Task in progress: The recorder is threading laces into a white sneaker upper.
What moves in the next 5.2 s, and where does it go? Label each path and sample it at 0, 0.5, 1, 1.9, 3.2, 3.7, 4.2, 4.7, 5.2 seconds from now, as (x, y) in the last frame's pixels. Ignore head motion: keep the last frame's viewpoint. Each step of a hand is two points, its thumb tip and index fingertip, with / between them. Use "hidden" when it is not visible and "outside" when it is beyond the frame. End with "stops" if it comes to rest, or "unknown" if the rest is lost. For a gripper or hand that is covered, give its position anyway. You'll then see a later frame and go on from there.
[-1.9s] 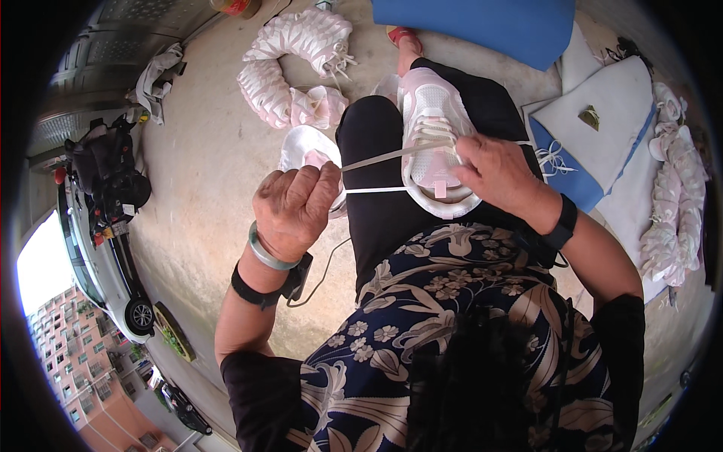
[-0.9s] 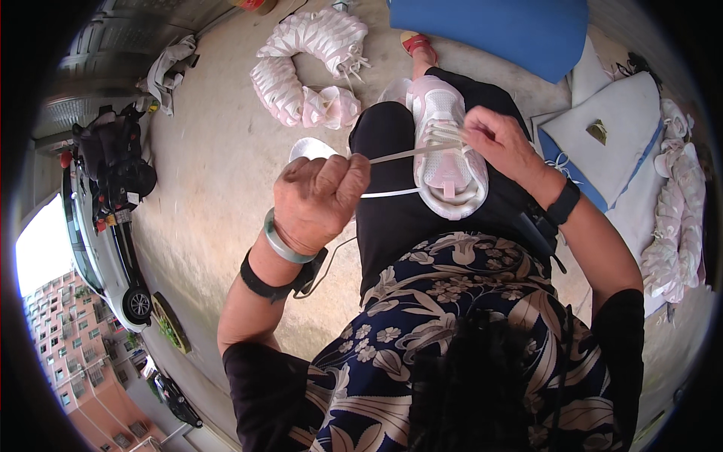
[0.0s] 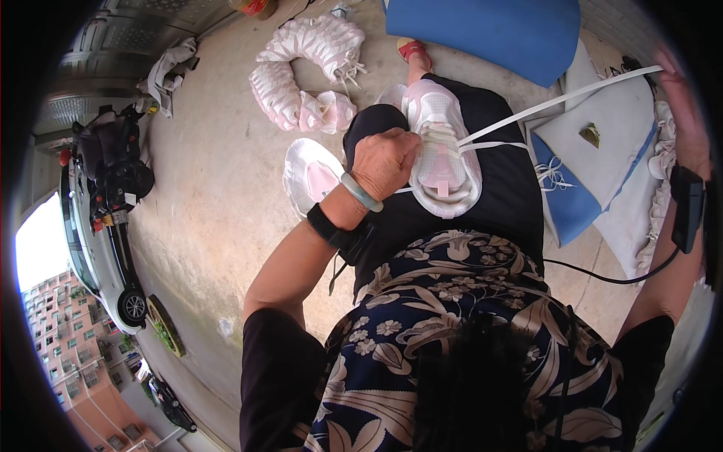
white shoelace: (454, 143) (472, 139) (491, 133) (456, 117) (465, 134) (460, 133) (442, 146) stops
left hand: (414, 148)/(416, 142) (452, 150)/(456, 145) (497, 161)/(499, 160) (439, 77)/(440, 78) (427, 157)/(432, 147) (436, 154)/(432, 148) (313, 150)/(310, 142) (371, 161)/(374, 139) (368, 154)/(371, 149)

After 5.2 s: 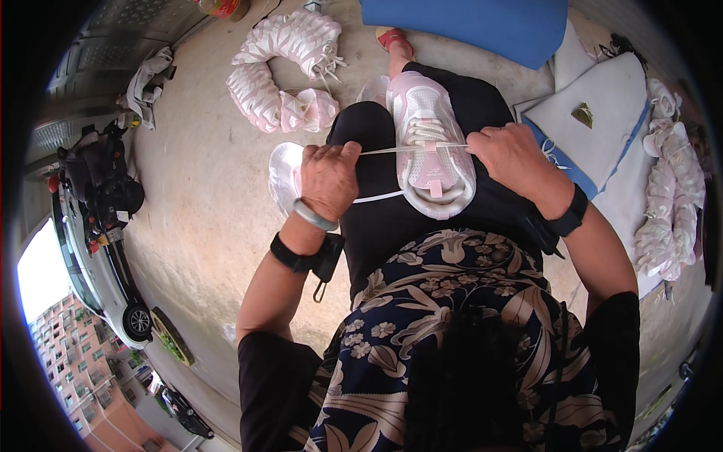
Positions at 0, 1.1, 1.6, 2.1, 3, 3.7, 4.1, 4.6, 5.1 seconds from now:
white shoelace: (430, 146) (429, 148) (427, 147) (426, 147) (434, 146) (436, 145) (439, 143) (426, 137) (413, 134)
left hand: (350, 158)/(354, 154) (256, 185)/(261, 191) (399, 141)/(402, 152) (391, 147)/(394, 152) (395, 148)/(399, 158) (398, 144)/(402, 153) (405, 144)/(402, 146) (420, 165)/(404, 148) (407, 164)/(404, 154)
right hand: (476, 149)/(484, 150) (597, 175)/(595, 173) (467, 145)/(465, 155) (465, 145)/(459, 145) (460, 154)/(468, 151) (460, 155)/(471, 155) (460, 152)/(473, 152) (431, 157)/(429, 157) (419, 159)/(421, 154)

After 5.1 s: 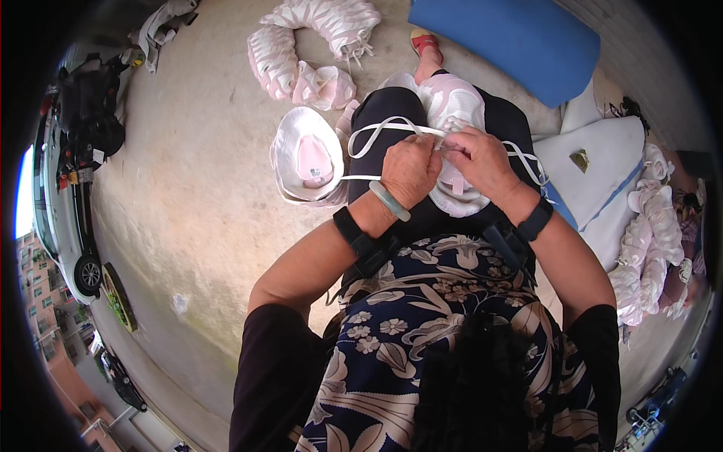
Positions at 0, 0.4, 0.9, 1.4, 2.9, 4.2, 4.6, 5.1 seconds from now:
white shoelace: (436, 132) (431, 128) (469, 156) (456, 150) (482, 151) (441, 154) (448, 151) (447, 156)
left hand: (436, 154)/(434, 145) (433, 152)/(438, 140) (436, 154)/(439, 143) (425, 129)/(425, 120) (455, 161)/(460, 153) (272, 180)/(270, 179) (416, 159)/(416, 148) (404, 185)/(404, 181)
right hand: (448, 153)/(450, 149) (447, 151)/(448, 150) (570, 248)/(570, 248) (521, 194)/(521, 179) (478, 180)/(483, 151) (486, 163)/(485, 167) (483, 153)/(483, 154) (475, 157)/(479, 157)

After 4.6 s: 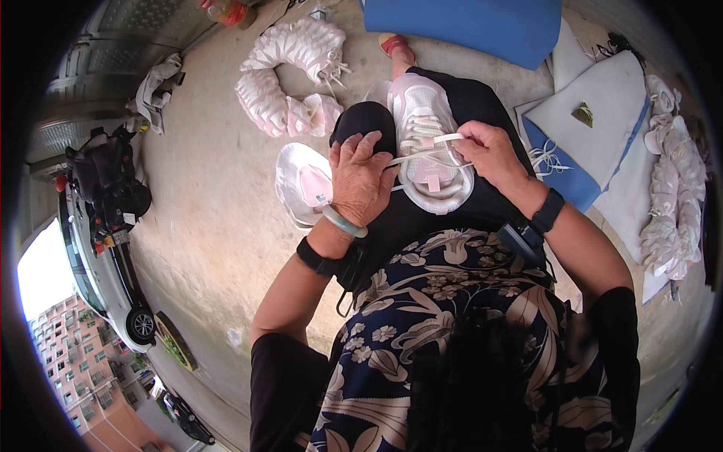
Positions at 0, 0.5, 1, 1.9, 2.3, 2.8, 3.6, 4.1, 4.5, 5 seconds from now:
white shoelace: (430, 148) (430, 153) (429, 148) (431, 153) (427, 151) (428, 154) (431, 152) (412, 139) (421, 152) (429, 149)
left hand: (389, 168)/(386, 158) (381, 197)/(379, 193) (399, 153)/(401, 148) (399, 142)/(399, 141) (386, 137)/(385, 139) (398, 172)/(396, 163) (418, 234)/(411, 228) (441, 274)/(439, 271) (342, 209)/(343, 211) (302, 198)/(300, 197)
right hand: (455, 142)/(456, 144) (449, 149)/(454, 148) (453, 150)/(457, 149) (455, 143)/(456, 148) (463, 142)/(468, 148) (488, 171)/(490, 170) (521, 151)/(515, 144) (437, 156)/(430, 150) (446, 115)/(448, 116) (553, 182)/(552, 180)

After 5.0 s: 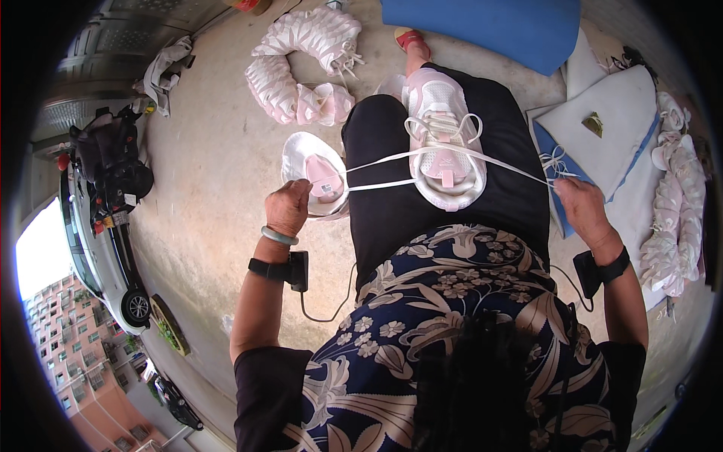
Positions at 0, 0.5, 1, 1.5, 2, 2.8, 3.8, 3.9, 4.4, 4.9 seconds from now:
white shoelace: (443, 146) (445, 146) (448, 146) (449, 145) (448, 146) (447, 149) (442, 133) (441, 133) (436, 135) (435, 132)
left hand: (309, 186)/(307, 185) (337, 169)/(340, 179) (413, 151)/(415, 161) (407, 143)/(408, 152) (404, 148)/(406, 156) (409, 158)/(411, 164) (420, 146)/(415, 153) (421, 141)/(417, 150) (421, 134)/(416, 143) (420, 143)/(418, 145)
right hand: (562, 189)/(561, 186) (558, 157)/(557, 163) (487, 148)/(484, 148) (485, 144)/(483, 142) (484, 145)/(484, 143) (482, 172)/(493, 172) (437, 158)/(432, 158) (436, 158)/(432, 157) (436, 153)/(430, 150) (435, 149)/(430, 148)

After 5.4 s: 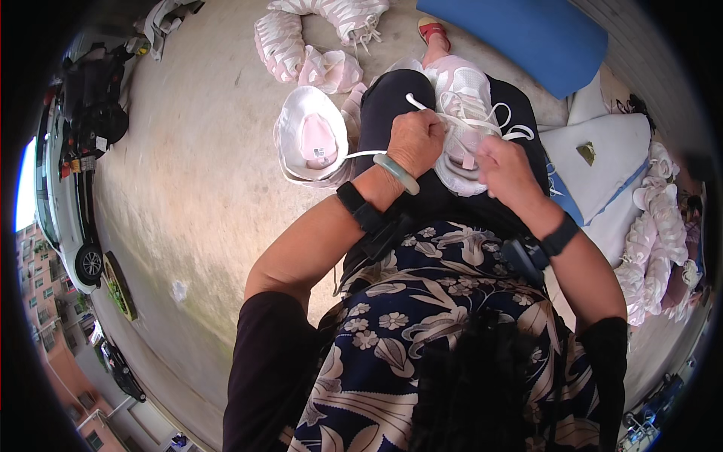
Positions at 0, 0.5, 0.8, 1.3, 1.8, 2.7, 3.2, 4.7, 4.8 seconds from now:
left hand: (438, 125)/(437, 131) (469, 150)/(472, 146) (476, 146)/(481, 146) (450, 155)/(451, 161) (418, 132)/(415, 126) (433, 127)/(431, 124) (435, 92)/(437, 104) (423, 143)/(417, 140) (416, 143)/(412, 141)
right hand: (478, 153)/(482, 161) (525, 176)/(534, 179) (494, 155)/(498, 142) (490, 159)/(502, 135) (493, 138)/(497, 142) (503, 130)/(499, 131) (502, 117)/(505, 119) (490, 136)/(494, 142) (499, 130)/(503, 136)

